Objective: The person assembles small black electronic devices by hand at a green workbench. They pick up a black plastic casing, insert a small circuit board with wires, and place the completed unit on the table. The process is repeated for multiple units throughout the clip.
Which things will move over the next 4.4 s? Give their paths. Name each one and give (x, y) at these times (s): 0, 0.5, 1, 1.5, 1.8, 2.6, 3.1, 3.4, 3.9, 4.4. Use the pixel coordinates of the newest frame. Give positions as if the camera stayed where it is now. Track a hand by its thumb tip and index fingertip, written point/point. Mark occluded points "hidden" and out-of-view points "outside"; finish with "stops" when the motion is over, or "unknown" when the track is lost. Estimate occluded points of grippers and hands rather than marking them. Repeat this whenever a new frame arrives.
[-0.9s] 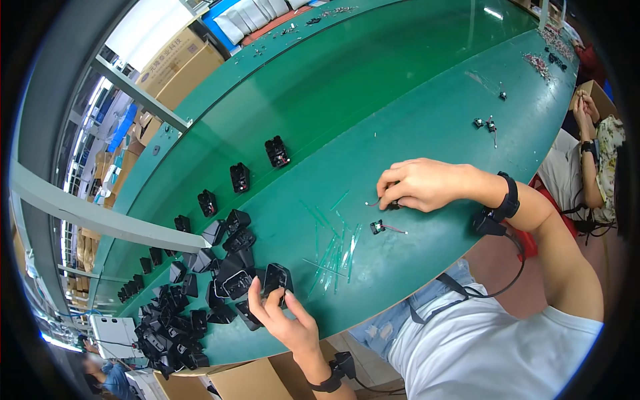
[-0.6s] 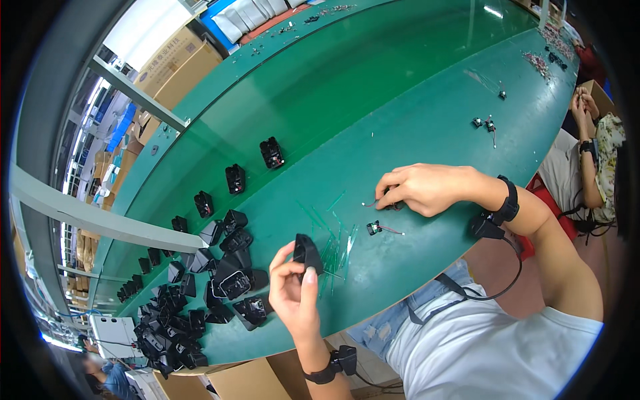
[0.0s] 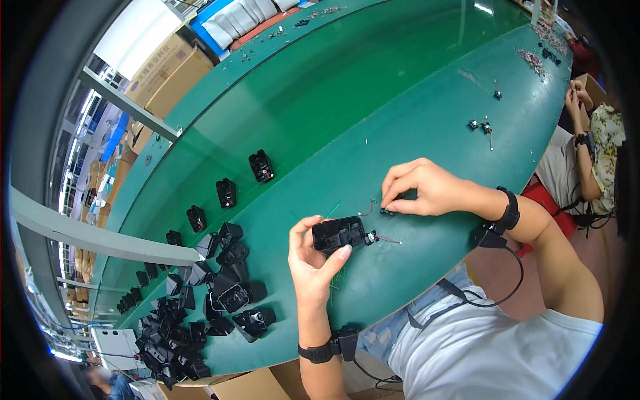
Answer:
black plastic casing: (338, 235) (336, 248) (342, 246) (345, 239) (339, 234) (331, 247) (277, 159) (273, 156) (267, 163) (267, 163)
small circuit board with wires: (386, 211) (356, 259) (358, 261) hidden hidden hidden hidden hidden hidden hidden
black plastic casing: (238, 296) (238, 296) (238, 296) (238, 296) (238, 296) (238, 296) (243, 292) (244, 287) (239, 284) (331, 243)
small circuit board with wires: hidden hidden hidden hidden hidden hidden hidden hidden (376, 200) (402, 193)
left hand: (350, 249)/(319, 217) (348, 270)/(332, 216) (349, 269)/(341, 219) (352, 256)/(343, 219) (347, 242)/(341, 215) (323, 234)/(332, 211) (255, 300)/(226, 291) (258, 290)/(238, 288) (255, 280)/(240, 296) (346, 237)/(322, 223)
right hand: (392, 208)/(387, 206) (366, 255)/(362, 249) (367, 254)/(366, 251) (373, 264)/(364, 253) (373, 264)/(360, 252) (367, 235)/(358, 247) (290, 176)/(289, 166) (288, 169)/(283, 157) (378, 206)/(370, 198) (406, 196)/(394, 182)

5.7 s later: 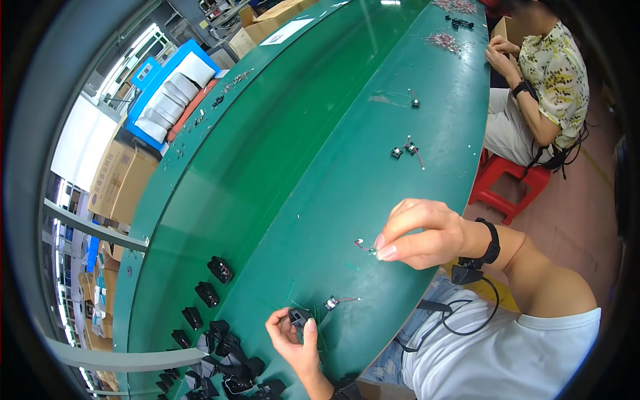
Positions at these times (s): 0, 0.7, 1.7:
small circuit board with wires: (372, 251) (387, 250) (409, 100)
right hand: (378, 249)/(378, 254) (390, 244)/(393, 253) (419, 96)/(411, 105)

